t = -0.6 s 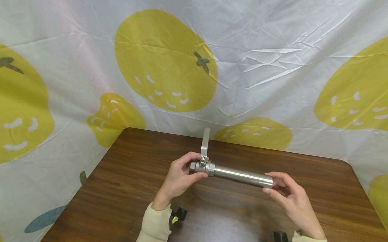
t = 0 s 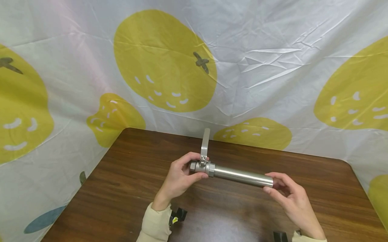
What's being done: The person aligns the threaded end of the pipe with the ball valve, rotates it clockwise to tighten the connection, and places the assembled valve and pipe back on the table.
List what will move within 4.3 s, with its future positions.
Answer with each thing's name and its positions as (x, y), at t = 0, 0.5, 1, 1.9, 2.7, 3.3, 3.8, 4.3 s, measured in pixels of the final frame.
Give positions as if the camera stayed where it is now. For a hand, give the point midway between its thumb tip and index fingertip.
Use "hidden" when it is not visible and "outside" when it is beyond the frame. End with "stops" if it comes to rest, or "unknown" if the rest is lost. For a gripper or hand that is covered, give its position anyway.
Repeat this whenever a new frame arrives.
steel pipe and ball valve assembly: (232, 174) (232, 174) (232, 174) (233, 181) (229, 187) (228, 190) stops
left hand: (207, 166) (207, 166) (208, 166) (214, 174) (212, 181) stops
right hand: (263, 178) (264, 178) (264, 175) (260, 181) (254, 187) (253, 190) stops

